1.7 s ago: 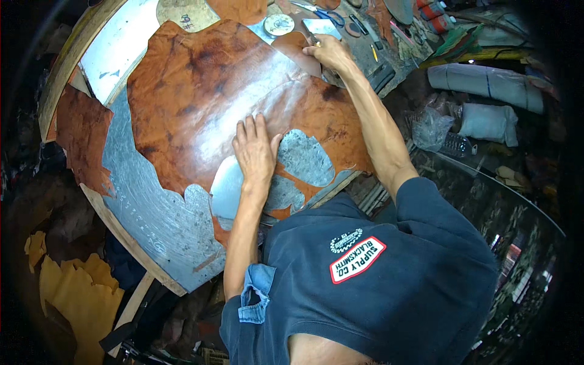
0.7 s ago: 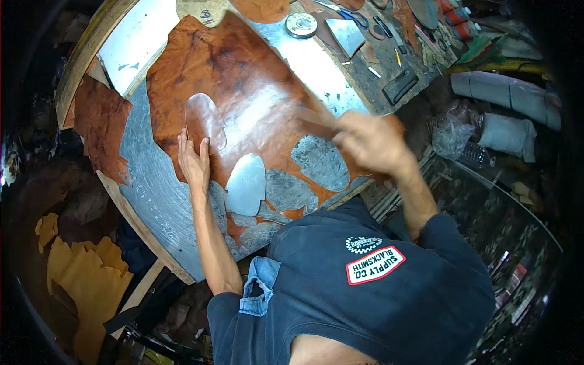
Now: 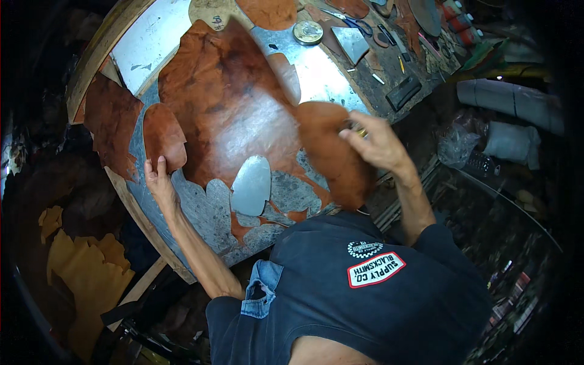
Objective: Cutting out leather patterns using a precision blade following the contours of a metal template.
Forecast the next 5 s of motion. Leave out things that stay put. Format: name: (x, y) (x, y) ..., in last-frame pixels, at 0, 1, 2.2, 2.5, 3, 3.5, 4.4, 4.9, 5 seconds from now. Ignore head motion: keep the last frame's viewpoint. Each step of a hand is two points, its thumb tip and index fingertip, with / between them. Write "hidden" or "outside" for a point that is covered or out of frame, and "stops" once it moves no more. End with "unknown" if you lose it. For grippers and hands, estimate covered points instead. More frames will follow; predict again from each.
large brown leather hide: (239, 119) (235, 124) (235, 124) (235, 124) (235, 124) (235, 124) (251, 118) (244, 123) (243, 116)
precision cutting knife: (360, 131) hidden (159, 164) (164, 166) hidden hidden hidden hidden hidden
rounded brown leather cutout: (164, 137) (245, 84) (182, 200) (182, 200) (182, 193) (183, 187) hidden hidden hidden
rounded brown leather cutout: (328, 141) (279, 78) (186, 203) (173, 195) (178, 197) (182, 190) (166, 224) stops
rounded brown leather cutout: (285, 78) (285, 78) (285, 78) (285, 78) (285, 78) (285, 78) (285, 78) (285, 78) (341, 118)
left hand: (159, 157)/(155, 149) (239, 100)/(240, 101) (156, 210)/(150, 203) (165, 210)/(156, 204) (181, 194)/(159, 183) (176, 185)/(165, 181) (249, 202)/(235, 180) (285, 245)/(284, 232) (270, 232)/(267, 218)
right hand: (339, 137)/(344, 133) (288, 73)/(285, 56) (161, 183)/(161, 174) (165, 176)/(158, 163) (274, 196)/(278, 173) (277, 187)/(284, 173) (314, 169)/(324, 159) (322, 154)/(332, 141) (344, 129)/(358, 117)

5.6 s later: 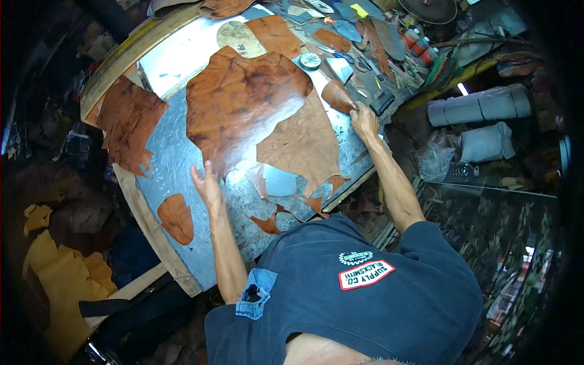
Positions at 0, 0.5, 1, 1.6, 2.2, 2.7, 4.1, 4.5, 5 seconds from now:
large brown leather hide: (260, 114) (259, 113) (235, 132) (241, 133) (242, 139) (256, 165) stops
metal pattern template: (279, 180) (279, 180) (279, 180) (279, 180) (279, 180) (277, 182) (313, 204) (263, 175) (252, 195)
precision cutting knife: hidden hidden hidden (352, 206) (343, 197) hidden (332, 177) (302, 174) (282, 188)
left hand: (209, 161)/(196, 161) (209, 161)/(211, 164) (191, 183)/(190, 182) (289, 140)/(290, 123) (304, 189)/(296, 168) (283, 235)/(277, 230) (294, 211)/(281, 191) (287, 238)/(282, 227) (254, 212)/(230, 200)
right hand: (350, 111)/(356, 101) (313, 164)/(322, 135) (317, 195)/(323, 179) (365, 174)/(352, 178) (357, 165)/(363, 156) (283, 188)/(268, 160) (328, 183)/(328, 177) (289, 175)/(286, 167) (274, 194)/(271, 183)

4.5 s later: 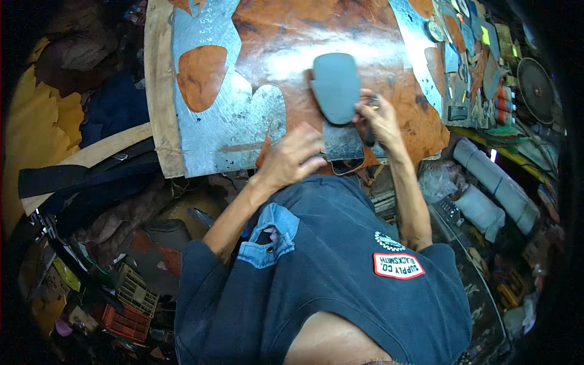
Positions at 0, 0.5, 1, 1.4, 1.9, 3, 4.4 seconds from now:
metal pattern template: (336, 88) (305, 100) (308, 99) (309, 100) (308, 99) hidden hidden
precision cutting knife: (371, 114) (339, 111) (337, 108) (336, 107) (328, 106) (295, 110) (312, 123)
left hand: (318, 165)/(318, 151) (295, 117)/(279, 88) (294, 121)/(278, 91) (295, 123)/(277, 92) (289, 121)/(282, 102) (347, 92)/(326, 82) (347, 112)/(331, 91)
right hand: (359, 105)/(358, 96) (328, 112)/(330, 98) (327, 111)/(328, 88) (326, 111)/(327, 88) (323, 107)/(321, 86) (296, 118)/(295, 103) (313, 128)/(313, 118)

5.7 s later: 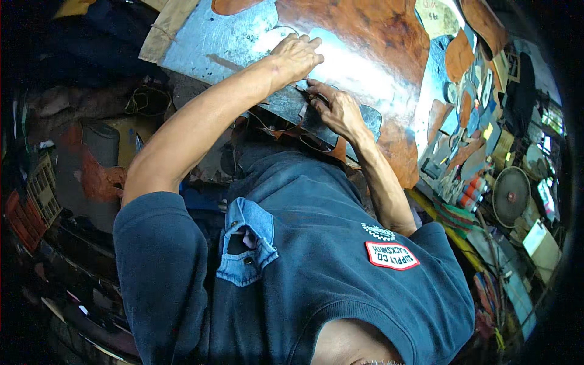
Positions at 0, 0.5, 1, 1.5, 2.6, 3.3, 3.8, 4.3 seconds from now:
precision cutting knife: (312, 97) (318, 99) (326, 95) (327, 88) (343, 64) (350, 57) (317, 46) (311, 46)
left hand: (300, 73)/(313, 60) (301, 60)/(314, 58) (296, 72)/(313, 60) (301, 73)/(312, 61) (303, 82)/(320, 59) stops
right hand: (316, 103)/(311, 92) (322, 103)/(315, 91) (338, 98)/(320, 88) (337, 89)/(324, 84) (352, 63)/(341, 61) (359, 55)/(345, 54) (325, 51)/(318, 42) (319, 51)/(312, 42)

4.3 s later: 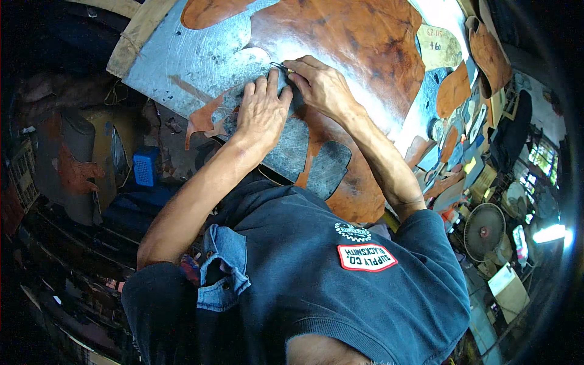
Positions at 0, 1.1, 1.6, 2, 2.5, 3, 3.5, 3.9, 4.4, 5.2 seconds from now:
precision cutting knife: (286, 69) hidden (293, 51) (296, 49) (305, 51) (308, 56) (322, 72) (324, 78) (321, 86) (308, 102)
left hand: (274, 108)/(283, 86) (276, 105)/(282, 88) (274, 107)/(283, 88) (273, 108)/(284, 88) (275, 105)/(293, 85) (274, 104)/(293, 85) (273, 107)/(294, 84) (272, 110)/(291, 84) (270, 107)/(294, 82) (279, 109)/(301, 85)
right hand: (294, 76)/(288, 64) (304, 60)/(294, 53) (311, 41)/(293, 42) (317, 40)/(299, 41) (318, 49)/(303, 43) (316, 61)/(308, 51) (331, 81)/(327, 71) (331, 87)/(328, 78) (324, 93)/(322, 85) (307, 104)/(314, 98)

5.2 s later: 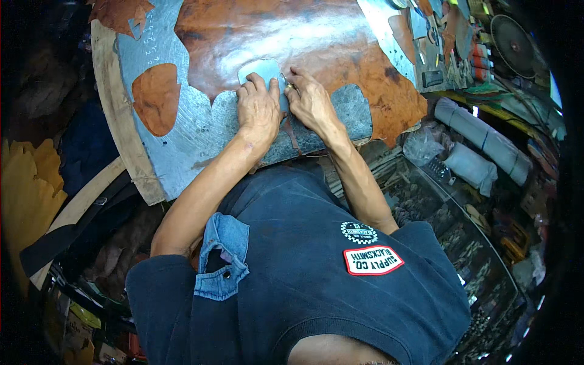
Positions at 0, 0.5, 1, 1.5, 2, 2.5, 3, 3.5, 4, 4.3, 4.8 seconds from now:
metal pattern template: (263, 84) (263, 84) (263, 84) (263, 84) (263, 84) (261, 95) (282, 86) (302, 74) (303, 75) (304, 74) (293, 75)
precision cutting knife: (288, 85) (296, 77) (293, 73) (328, 73) (328, 76) (315, 69) (299, 110) (328, 93) (329, 93) (329, 92) (320, 91)
rounded brown leather cutout: hidden hidden hidden hidden hidden (249, 115) (217, 97) (166, 99) (171, 90) (170, 88) (162, 90)
left hand: (278, 108)/(272, 78) (280, 108)/(275, 76) (276, 111)/(270, 78) (297, 151)/(269, 138) (263, 105)/(229, 99) (241, 105)/(242, 101) (199, 99)/(196, 88) (152, 110)/(142, 98) (159, 93)/(142, 82) (171, 83)/(134, 74) (159, 80)/(132, 63)
right hand: (289, 88)/(290, 77) (307, 79)/(299, 71) (305, 72)/(296, 67) (323, 54)/(312, 52) (323, 50)/(309, 56) (302, 64)/(302, 72) (300, 87)/(304, 92) (315, 78)/(319, 63) (317, 79)/(321, 64) (316, 78)/(320, 63) (310, 81)/(310, 66)

